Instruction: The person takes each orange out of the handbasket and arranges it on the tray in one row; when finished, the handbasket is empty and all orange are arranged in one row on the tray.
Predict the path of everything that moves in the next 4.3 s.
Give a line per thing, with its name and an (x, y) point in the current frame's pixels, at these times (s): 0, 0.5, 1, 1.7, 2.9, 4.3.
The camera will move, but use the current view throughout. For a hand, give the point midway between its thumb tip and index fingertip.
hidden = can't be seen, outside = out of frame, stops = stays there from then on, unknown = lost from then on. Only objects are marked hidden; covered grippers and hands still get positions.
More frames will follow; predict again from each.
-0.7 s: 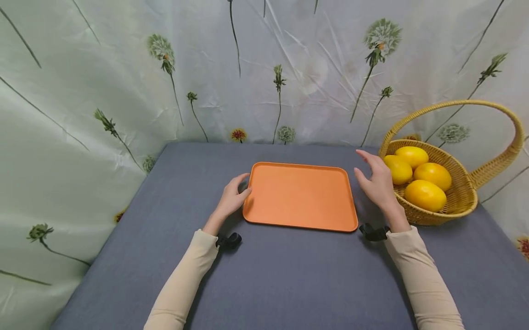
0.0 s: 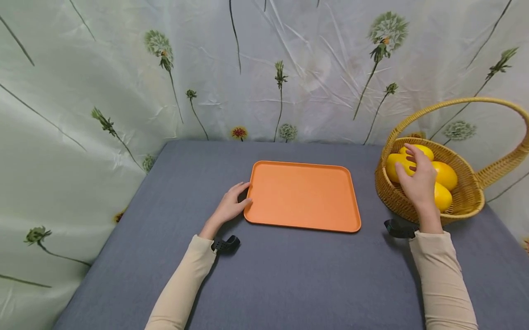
yellow-orange orange: (399, 168) (399, 168) (399, 168) (398, 167) (408, 161) (365, 160)
right hand: (401, 153) (400, 155) (395, 158) (390, 166) (411, 156) (371, 154)

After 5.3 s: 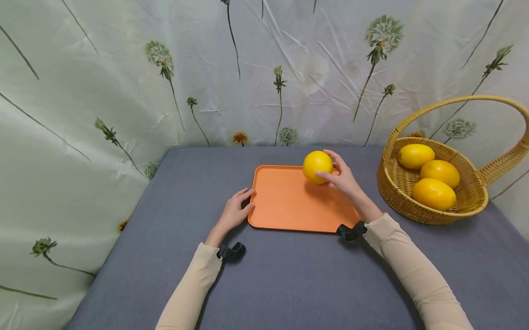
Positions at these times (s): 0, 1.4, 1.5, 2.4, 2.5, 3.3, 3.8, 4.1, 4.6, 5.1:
yellow-orange orange: (318, 167) (288, 168) (285, 167) (264, 168) (264, 167) (266, 166) (273, 167) stops
right hand: (318, 160) (286, 161) (283, 160) (263, 159) (263, 160) (266, 160) (272, 161) (277, 162) (292, 166) (313, 169)

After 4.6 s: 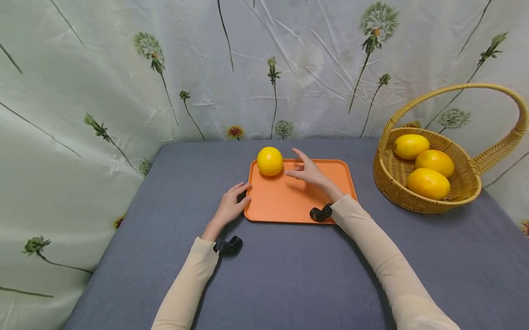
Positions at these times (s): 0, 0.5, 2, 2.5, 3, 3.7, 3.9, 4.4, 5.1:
yellow-orange orange: (428, 183) (428, 183) (428, 183) (428, 183) (428, 183) (428, 183) (428, 184) (428, 181) (424, 167)
right hand: (287, 159) (309, 163) (395, 158) (425, 161) (430, 169) (420, 180) (421, 182) (420, 179) (425, 161)

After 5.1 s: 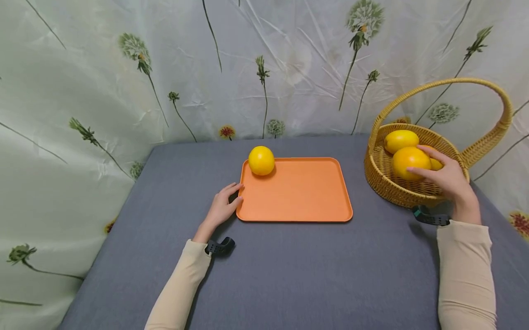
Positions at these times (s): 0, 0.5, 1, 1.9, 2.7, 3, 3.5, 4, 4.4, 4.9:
yellow-orange orange: (411, 163) (408, 156) (405, 151) (378, 149) (334, 150) (321, 153) (305, 155) (298, 158) (291, 160) (284, 161)
right hand: (414, 157) (417, 149) (413, 145) (386, 142) (337, 145) (324, 147) (306, 149) (297, 152) (291, 153) (285, 155)

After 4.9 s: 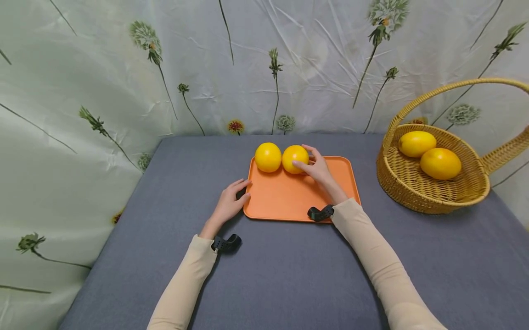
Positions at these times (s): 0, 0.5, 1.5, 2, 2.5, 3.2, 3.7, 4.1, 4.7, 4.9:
right hand: (296, 153) (287, 153) (292, 154) (305, 153) (320, 151) (345, 148) (365, 149) (394, 150) (432, 147) (439, 147)

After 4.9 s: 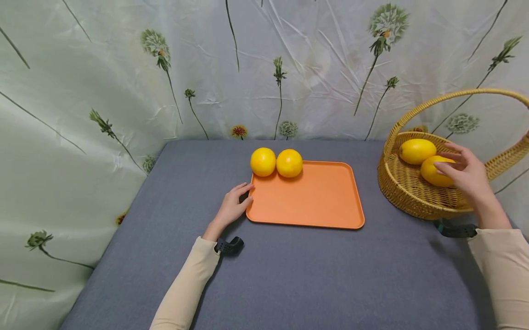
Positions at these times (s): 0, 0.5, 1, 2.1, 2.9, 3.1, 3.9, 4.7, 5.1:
yellow-orange orange: (440, 171) (440, 171) (440, 171) (433, 171) (429, 168) (428, 165) (410, 161) (363, 161) (347, 160)
right hand: (439, 153) (456, 155) (455, 161) (429, 164) (431, 161) (431, 161) (413, 162) (366, 162) (349, 160)

